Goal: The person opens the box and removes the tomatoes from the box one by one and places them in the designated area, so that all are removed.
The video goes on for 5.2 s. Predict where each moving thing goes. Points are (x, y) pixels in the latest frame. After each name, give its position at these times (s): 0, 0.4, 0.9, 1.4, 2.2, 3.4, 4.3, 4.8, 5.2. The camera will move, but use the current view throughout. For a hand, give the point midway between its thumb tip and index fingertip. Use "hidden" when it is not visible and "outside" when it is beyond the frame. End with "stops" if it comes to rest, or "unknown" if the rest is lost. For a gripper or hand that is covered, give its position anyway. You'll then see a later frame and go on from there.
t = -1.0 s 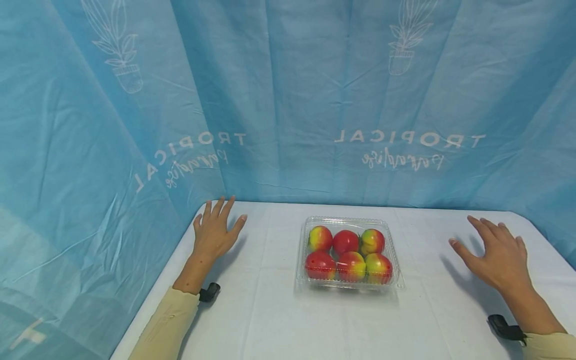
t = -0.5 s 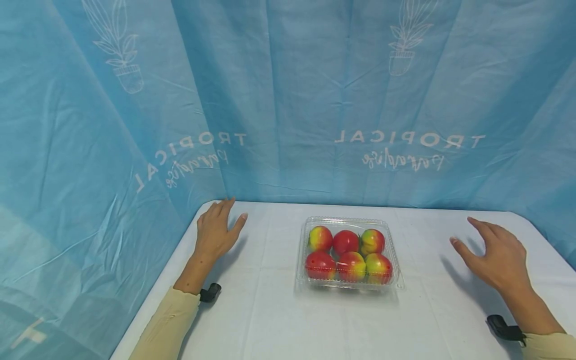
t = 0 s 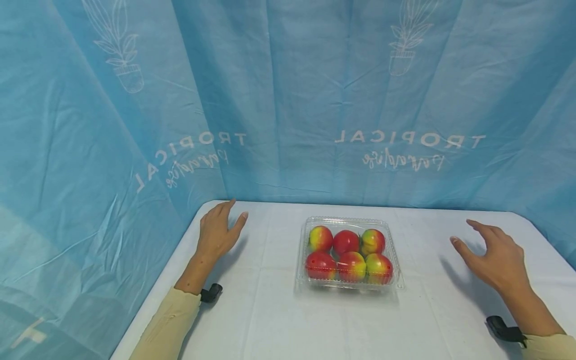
left hand: (235, 207) (238, 207) (244, 210) (254, 214) (263, 218) (275, 225) (284, 230) (289, 234) (291, 235)
right hand: (453, 229) (448, 230) (439, 232) (432, 233) (424, 235) (412, 241) (402, 246) (397, 250) (393, 254)

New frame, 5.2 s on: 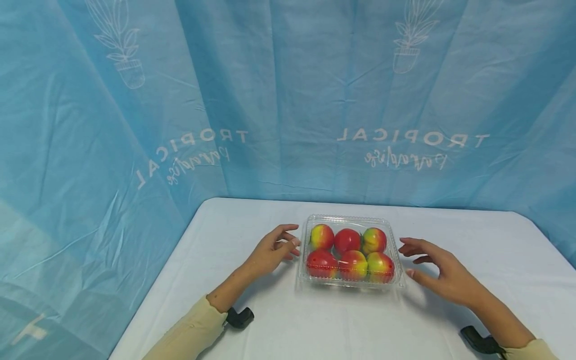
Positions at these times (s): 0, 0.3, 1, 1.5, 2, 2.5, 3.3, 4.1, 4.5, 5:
left hand: (292, 234) (295, 235) (296, 239) (297, 241) (298, 243) stops
right hand: (394, 253) (392, 258) (390, 265) (390, 263) (393, 262) stops

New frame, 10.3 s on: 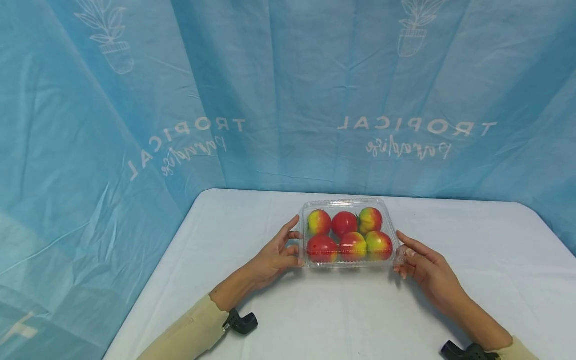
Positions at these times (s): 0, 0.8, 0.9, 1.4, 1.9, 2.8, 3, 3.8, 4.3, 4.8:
right hand: (394, 242) (394, 244) (395, 243) (398, 243) (399, 252) (398, 254) (399, 254) (400, 259) (400, 259) (394, 250)

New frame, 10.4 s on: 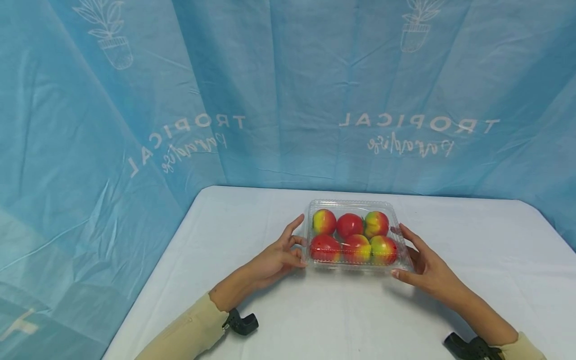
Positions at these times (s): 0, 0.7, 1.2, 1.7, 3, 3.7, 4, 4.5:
left hand: (299, 237) (297, 234) (299, 235) (300, 240) (300, 238) (296, 229) (296, 227) (294, 223)
right hand: (387, 247) (387, 246) (386, 247) (388, 247) (390, 245) (391, 243) (393, 243) (394, 235)

